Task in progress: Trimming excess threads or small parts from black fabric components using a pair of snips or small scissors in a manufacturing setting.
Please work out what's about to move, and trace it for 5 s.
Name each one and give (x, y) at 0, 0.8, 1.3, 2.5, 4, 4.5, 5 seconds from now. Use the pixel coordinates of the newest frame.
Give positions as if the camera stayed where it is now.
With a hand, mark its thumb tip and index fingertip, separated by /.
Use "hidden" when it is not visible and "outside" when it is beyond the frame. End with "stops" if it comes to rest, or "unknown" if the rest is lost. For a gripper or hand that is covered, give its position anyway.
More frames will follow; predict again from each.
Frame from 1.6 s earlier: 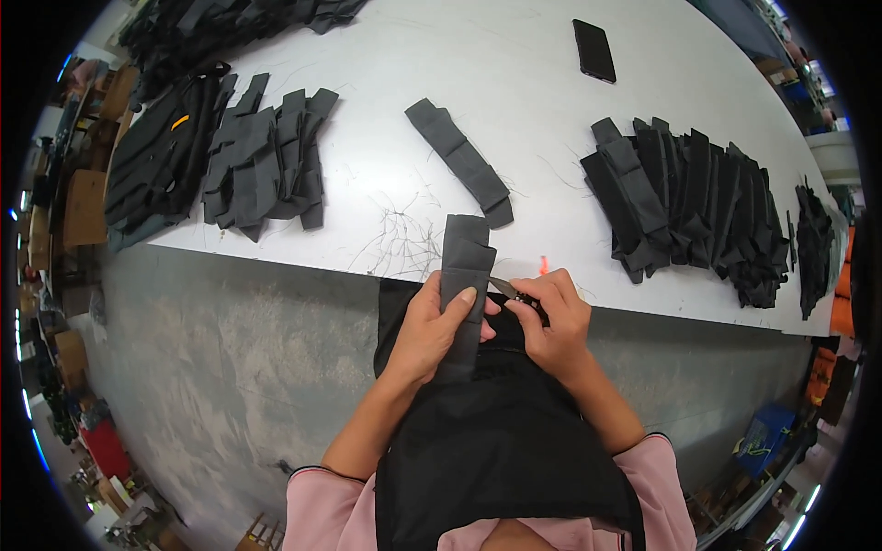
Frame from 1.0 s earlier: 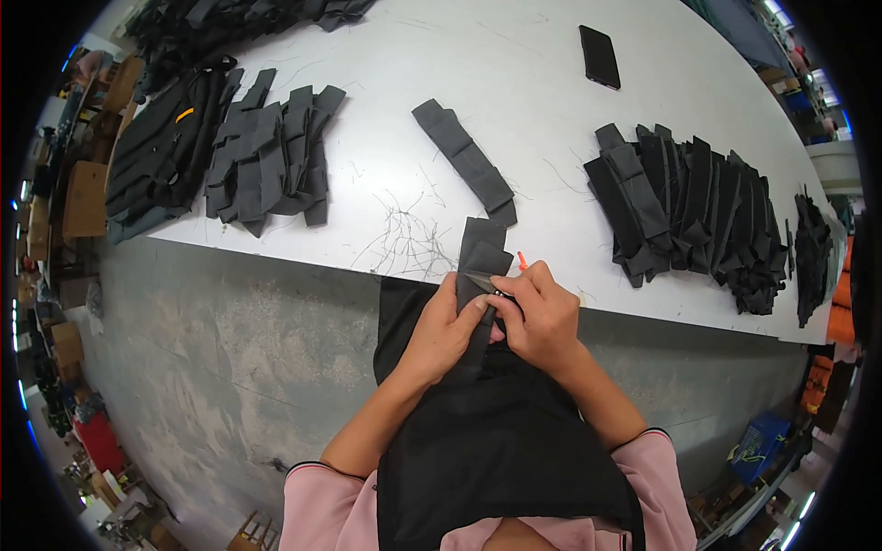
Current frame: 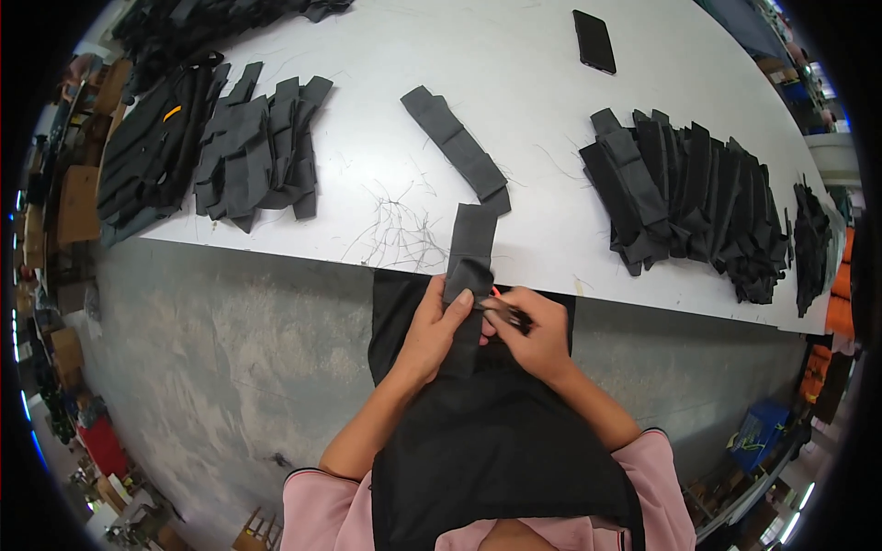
dark gray fabric strap: (469, 280) (464, 276) (475, 275) (460, 263) (456, 283) (411, 252) (403, 238)
thread snips with orange cord: (507, 313) (514, 265) (514, 275) (524, 270) (475, 299) (486, 298) (488, 325)
left hand: (469, 287)/(473, 283) (464, 290)/(473, 277) (469, 299)/(469, 272) (469, 294)/(438, 264) (455, 299)/(459, 289) (409, 241)/(420, 239) (388, 220)/(406, 221)
right hand: (486, 315)/(487, 309) (518, 270)/(518, 253) (502, 279)/(506, 252) (514, 275)/(517, 255) (483, 308)/(477, 289) (485, 307)/(483, 289) (486, 332)/(487, 312)

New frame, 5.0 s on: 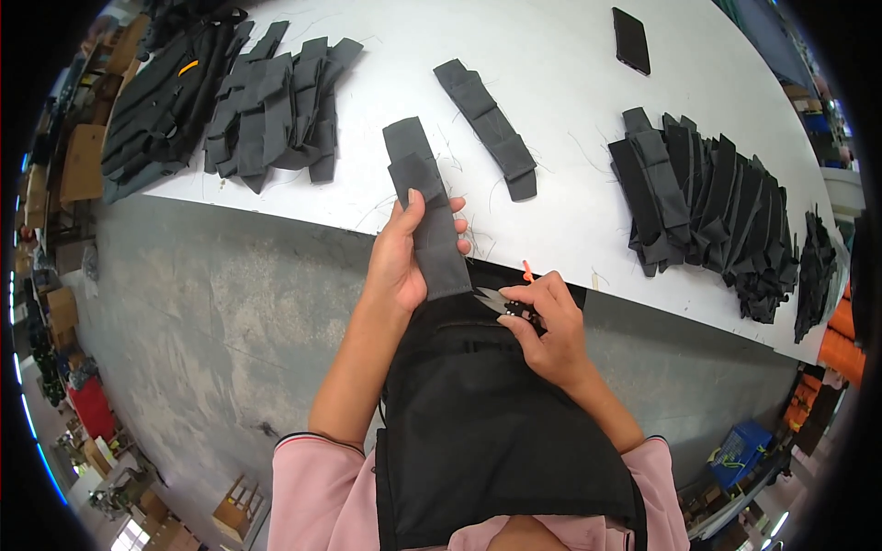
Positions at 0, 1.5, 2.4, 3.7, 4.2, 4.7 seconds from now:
dark gray fabric strap: (429, 209) (413, 208) (412, 205) (449, 218) stops
thread snips with orange cord: (509, 309) (481, 305) (488, 303) (505, 291) (508, 297) (479, 298)
left hand: (415, 189)/(432, 192) (389, 194)/(414, 191) (386, 195)/(413, 185) (442, 196)/(458, 196) (452, 203)/(463, 200) (448, 206)/(468, 206)
right hand: (506, 315)/(510, 294) (479, 314)/(489, 296) (489, 312)/(498, 292) (503, 302)/(510, 278) (511, 304)/(515, 285) (480, 307)/(486, 288)

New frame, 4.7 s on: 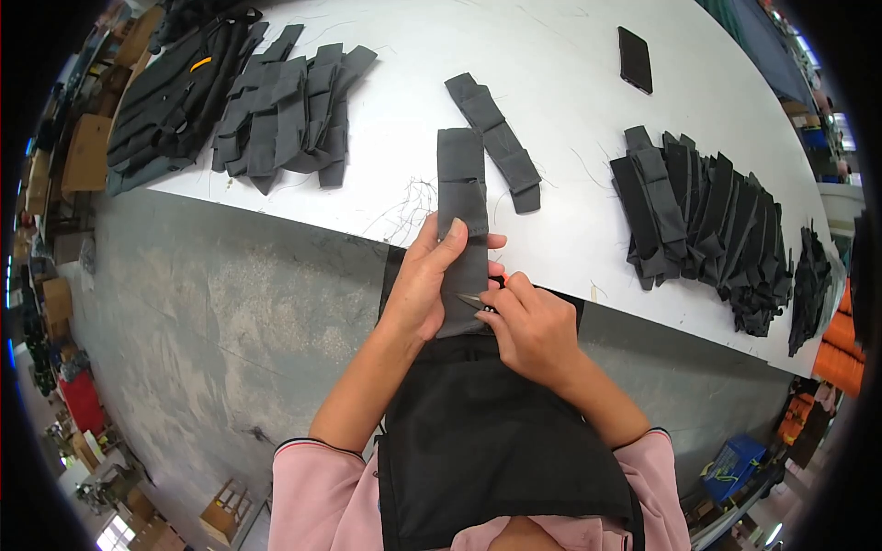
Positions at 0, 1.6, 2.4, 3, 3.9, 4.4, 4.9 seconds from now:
dark gray fabric strap: (464, 227) (486, 278) (486, 289) (454, 259) (489, 258) (489, 266) (474, 265)
thread snips with orange cord: (484, 306) (545, 285) (527, 285) (524, 332) (533, 264) (528, 274) (546, 270)
left hand: (458, 216)/(476, 218) (499, 291)/(500, 253) (499, 304)/(507, 275) (457, 192)/(465, 191) (496, 272)/(486, 270) (496, 272)/(491, 265) (475, 255)/(481, 256)
right hand: (485, 315)/(491, 296) (536, 293)/(545, 271) (518, 292)/(532, 275) (497, 339)/(510, 309) (511, 267)/(517, 263) (532, 281)/(542, 266) (527, 281)/(539, 261)

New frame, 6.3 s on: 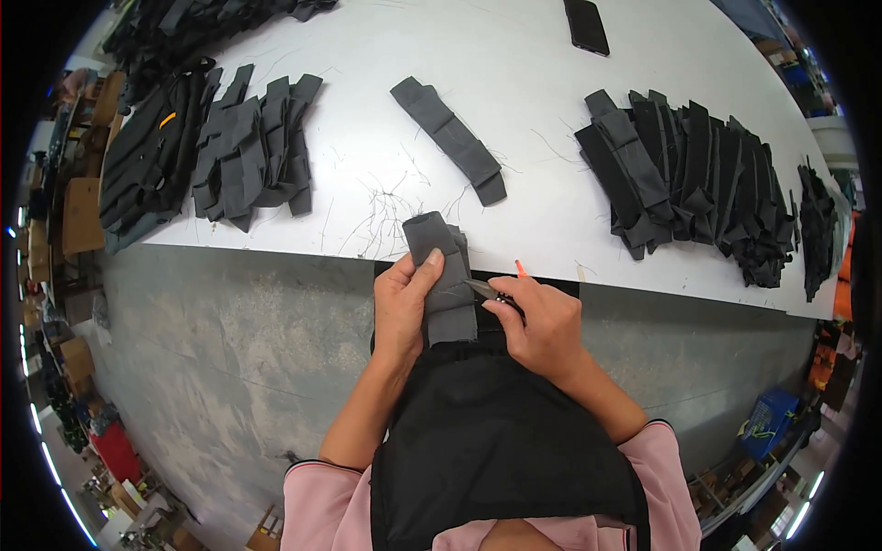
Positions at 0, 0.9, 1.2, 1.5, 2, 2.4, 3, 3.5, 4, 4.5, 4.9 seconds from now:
dark gray fabric strap: (445, 277) (447, 288) (451, 289) (447, 283) (449, 285) (452, 285) (458, 286) (448, 240) (259, 144) stops
dark gray fabric strap: (451, 138) (451, 138) (451, 138) (451, 138) (451, 138) (451, 138) (451, 138) (451, 138) (443, 135) (476, 145) (501, 176)
thread snips with orange cord: (498, 295) (497, 291) (497, 297) (501, 293) (484, 305) (480, 309) (494, 311) (495, 274) (477, 157) (501, 177) (530, 220)
left hand: (437, 253)/(448, 250) (447, 261)/(452, 266) (450, 261)/(454, 270) (443, 252)/(454, 263) (439, 252)/(453, 260) unknown
right hand: (497, 298)/(500, 282) (502, 301)/(503, 283) (500, 302)/(501, 298) (493, 300)/(500, 289) (487, 316)/(496, 300) (478, 320)/(488, 303) (483, 319)/(496, 300) (498, 265)/(493, 271) (462, 166)/(480, 138) (482, 192)/(494, 186) (506, 242)/(499, 216)

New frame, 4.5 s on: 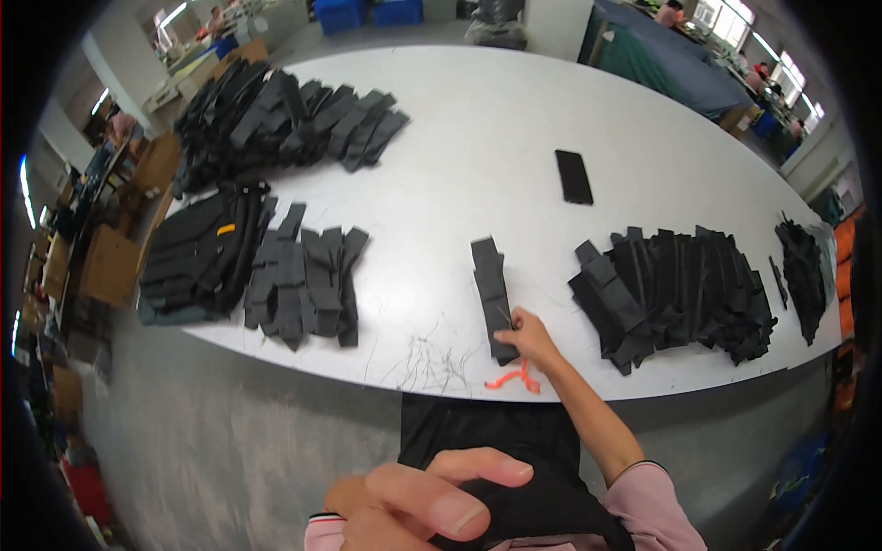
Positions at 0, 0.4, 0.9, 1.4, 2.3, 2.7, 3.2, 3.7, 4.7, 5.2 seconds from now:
dark gray fabric strap: (493, 299) (514, 325) (504, 338) (495, 348) (477, 386) (485, 393) (487, 399) (476, 418) (475, 438) (477, 441)
thread snips with orange cord: (513, 324) (537, 356) (527, 383) (537, 365) (521, 370) (509, 386) (516, 384) (507, 398) (502, 418) (503, 424)
right hand: (498, 337)/(508, 331) (518, 375)/(512, 355) (505, 391)/(517, 380) (509, 378)/(524, 365) (498, 387)/(498, 371) (509, 396)/(511, 376) (512, 395)/(515, 378) (520, 402)/(513, 391) (527, 417)/(509, 411) (525, 423)/(505, 419)

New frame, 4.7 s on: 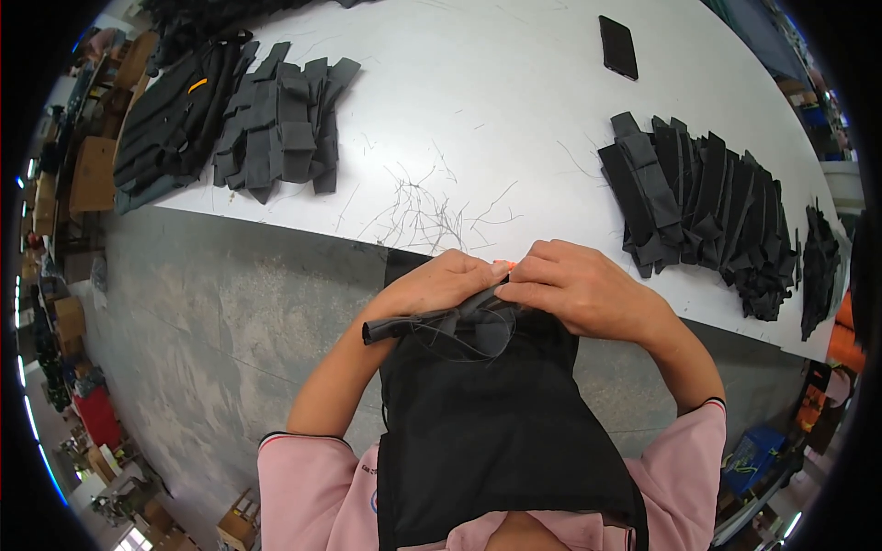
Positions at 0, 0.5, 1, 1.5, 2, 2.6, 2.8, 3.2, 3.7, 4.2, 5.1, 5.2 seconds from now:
dark gray fabric strap: (462, 321) (464, 325) (505, 256) (473, 223) (475, 219) (452, 213) (451, 209) (453, 213) (453, 219) stops
thread snips with orange cord: (499, 299) (500, 307) (537, 287) (525, 279) (507, 271) (504, 276) (503, 290) (489, 296) (491, 301) (494, 302) (498, 279) (513, 280)
left hand: (509, 265)/(488, 307) (512, 274)/(492, 313) (495, 260)/(487, 220) (480, 269)/(454, 232) (479, 267)/(450, 229) (449, 220)/(470, 207) (433, 205)/(464, 207) (433, 211)/(465, 202) (437, 216)/(465, 206) (438, 217)/(465, 208) (442, 235)/(463, 224) (434, 237)/(452, 228)
right hand: (532, 303)/(510, 290) (527, 310)/(504, 300) (525, 281)/(526, 274) (523, 289)/(529, 261) (514, 287)/(514, 264) (488, 285)/(495, 264) (497, 297)/(504, 278) (484, 303)/(494, 284) (488, 307)/(496, 290) (489, 309)/(498, 292) (499, 280)/(507, 268) (505, 283)/(512, 270)

